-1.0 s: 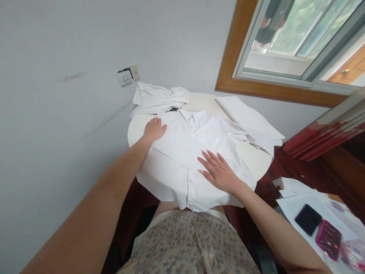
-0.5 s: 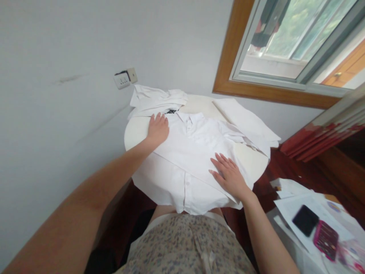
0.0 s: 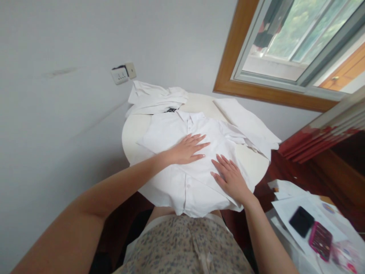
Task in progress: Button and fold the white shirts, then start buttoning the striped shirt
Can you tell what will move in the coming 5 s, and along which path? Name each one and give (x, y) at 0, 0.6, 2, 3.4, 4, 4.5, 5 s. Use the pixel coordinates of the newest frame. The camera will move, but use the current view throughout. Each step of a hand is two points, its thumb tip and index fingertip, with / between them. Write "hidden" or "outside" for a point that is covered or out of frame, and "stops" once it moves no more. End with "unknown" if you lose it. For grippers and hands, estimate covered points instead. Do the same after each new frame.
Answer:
left hand: (203, 158)/(209, 145) (205, 168)/(213, 157) (194, 176)/(197, 162) (123, 193)/(128, 188) (119, 177)/(120, 178) (141, 188)/(139, 187) (132, 184)/(131, 183)
right hand: (214, 174)/(212, 161) (262, 155)/(265, 148) (205, 147)/(203, 148) (226, 133)/(225, 131) (225, 144)/(224, 140) (237, 141)/(239, 144) (211, 134)/(214, 128)

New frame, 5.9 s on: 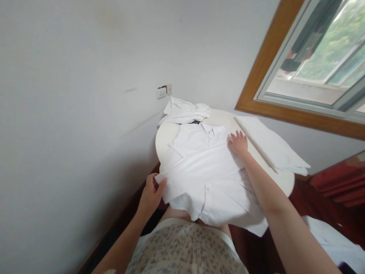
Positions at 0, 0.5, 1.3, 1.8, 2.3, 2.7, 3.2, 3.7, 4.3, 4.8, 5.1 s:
white button-up shirt: (206, 169) (207, 167) (207, 171) (208, 170) (210, 159) (209, 165) (209, 164) (207, 162) (206, 162) stops
left hand: (164, 179)/(160, 175) (184, 139)/(184, 134) (183, 126)/(179, 127) (184, 121)/(183, 120) (181, 114)/(181, 111) (177, 137)/(181, 134) (184, 127)/(181, 133) (183, 121)/(183, 126) (187, 126)/(182, 132) (198, 109)/(197, 111) (193, 114)/(192, 115)
right hand: (229, 141)/(232, 134) (225, 142)/(227, 138) (236, 138)/(242, 135) (236, 133)/(237, 133) unknown

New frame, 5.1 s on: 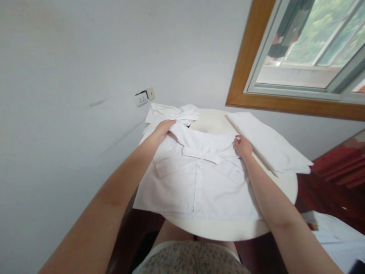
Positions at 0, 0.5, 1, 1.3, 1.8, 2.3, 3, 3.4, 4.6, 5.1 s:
left hand: (176, 122)/(175, 123) (167, 136)/(165, 134) (169, 140)/(164, 141) (168, 141)/(164, 144) (168, 140)/(165, 144) (168, 141)/(164, 143) (188, 147)/(190, 140) (197, 146)/(198, 138) (177, 141)/(177, 136) (201, 161)/(197, 148)
right hand: (236, 139)/(236, 137) (236, 139)/(236, 137) (229, 138)/(230, 133) (209, 162)/(206, 153) (213, 156)/(209, 152) (211, 157)/(210, 148) (220, 150)/(223, 143) (217, 142)/(220, 138) (229, 144)/(232, 139) (207, 159)/(212, 149)

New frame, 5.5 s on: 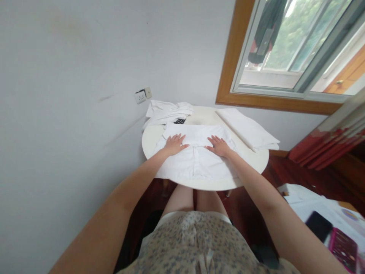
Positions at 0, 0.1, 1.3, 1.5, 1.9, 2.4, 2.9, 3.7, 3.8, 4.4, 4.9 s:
white button-up shirt: (194, 151) (195, 152) (195, 151) (195, 151) (195, 150) (200, 157) (204, 141) (201, 142) stops
left hand: (188, 145)/(185, 136) (185, 145)/(182, 134) (147, 172)/(157, 163) (145, 173)/(157, 166) (141, 171)/(147, 169) (139, 177)/(149, 168) (163, 118)/(162, 121) (177, 126)/(175, 123) (188, 130)/(188, 128) (199, 143)/(197, 137) (189, 141)/(186, 135)
right hand: (206, 147)/(209, 138) (210, 149)/(211, 140) (248, 174)/(237, 167) (249, 172)/(239, 166) (255, 169)/(246, 164) (272, 180)/(263, 172) (251, 131)/(250, 133) (237, 129)/(239, 127) (227, 128)/(227, 126) (203, 143)/(204, 137) (225, 142)/(226, 137)

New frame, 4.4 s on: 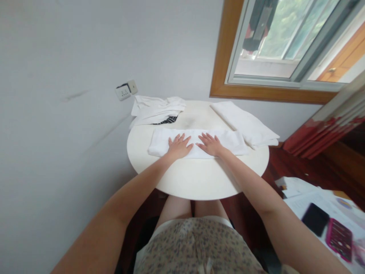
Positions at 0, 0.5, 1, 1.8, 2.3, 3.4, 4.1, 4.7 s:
white button-up shirt: (196, 143) (198, 144) (195, 144) (194, 143) (197, 144) (250, 110) (252, 120) hidden
left hand: (193, 144)/(190, 137) (182, 142)/(178, 134) (166, 141)/(161, 133) (162, 136)/(154, 140) (165, 143)/(161, 139) (225, 80)/(228, 72) (243, 121)/(244, 115) (231, 150)/(237, 143)
right hand: (197, 144)/(199, 137) (222, 140)/(222, 134) (225, 140)/(228, 133) (234, 140)/(241, 144) (230, 140)/(232, 139) (270, 119)/(273, 118) (261, 129)/(272, 122) unknown

